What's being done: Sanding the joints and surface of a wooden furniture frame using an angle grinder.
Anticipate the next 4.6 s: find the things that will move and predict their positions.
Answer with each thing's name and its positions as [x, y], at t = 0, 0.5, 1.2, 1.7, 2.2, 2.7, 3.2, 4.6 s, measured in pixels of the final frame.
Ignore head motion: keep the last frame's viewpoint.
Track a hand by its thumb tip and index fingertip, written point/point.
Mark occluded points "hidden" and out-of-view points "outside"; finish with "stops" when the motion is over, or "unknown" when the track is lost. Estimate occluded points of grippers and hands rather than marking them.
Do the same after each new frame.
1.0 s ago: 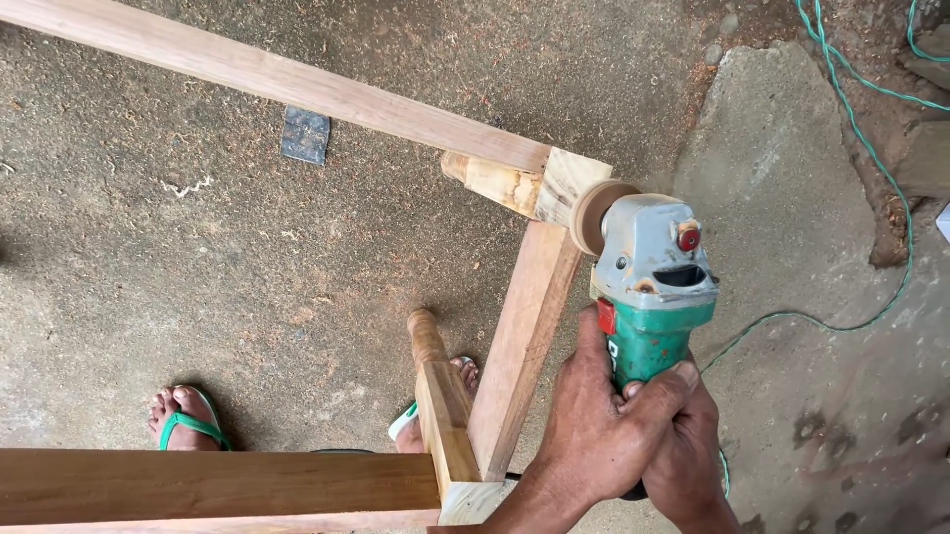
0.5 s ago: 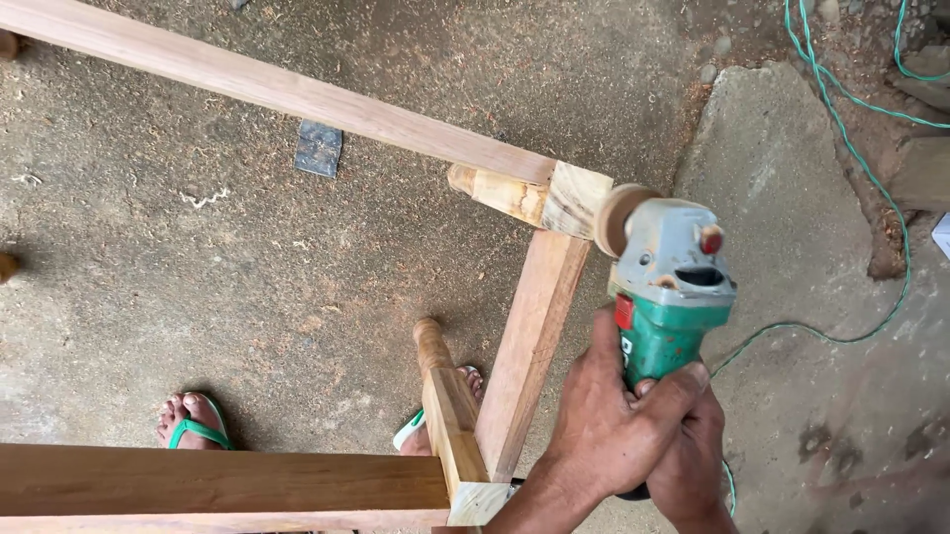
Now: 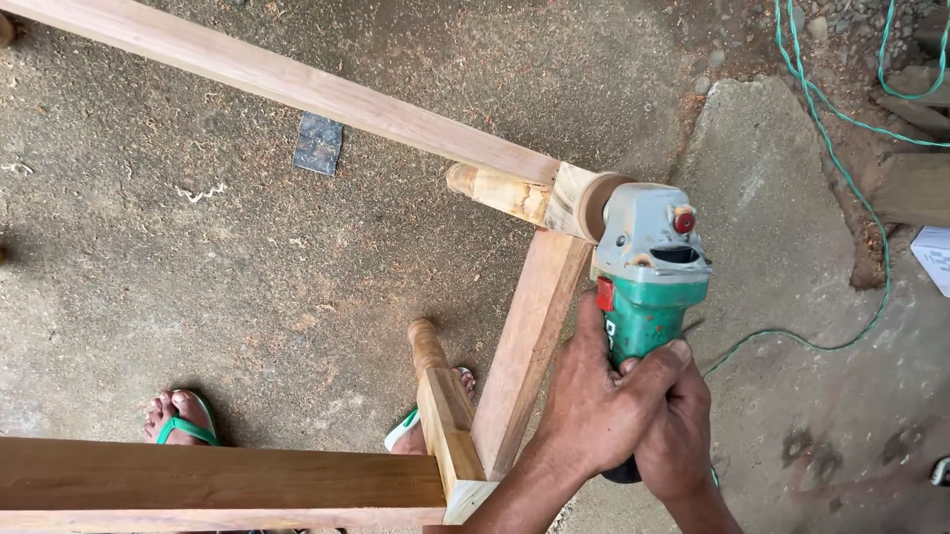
green and grey angle grinder: [647, 277] [635, 261] [654, 269] [630, 266] [661, 275] [621, 287] [675, 305] [619, 195]
left hand: [677, 353]/[625, 311] [667, 332]/[615, 288] [686, 340]/[629, 309] [664, 341]/[614, 286] [682, 347]/[627, 317] [656, 356]/[607, 306] [696, 374]/[641, 330] [283, 355]/[232, 295]
right hand: [634, 367]/[626, 359] [626, 347]/[615, 339] [644, 356]/[636, 348] [620, 359]/[611, 348] [640, 362]/[631, 355] [610, 374]/[603, 354] [649, 387]/[642, 378] [571, 306]/[573, 298]

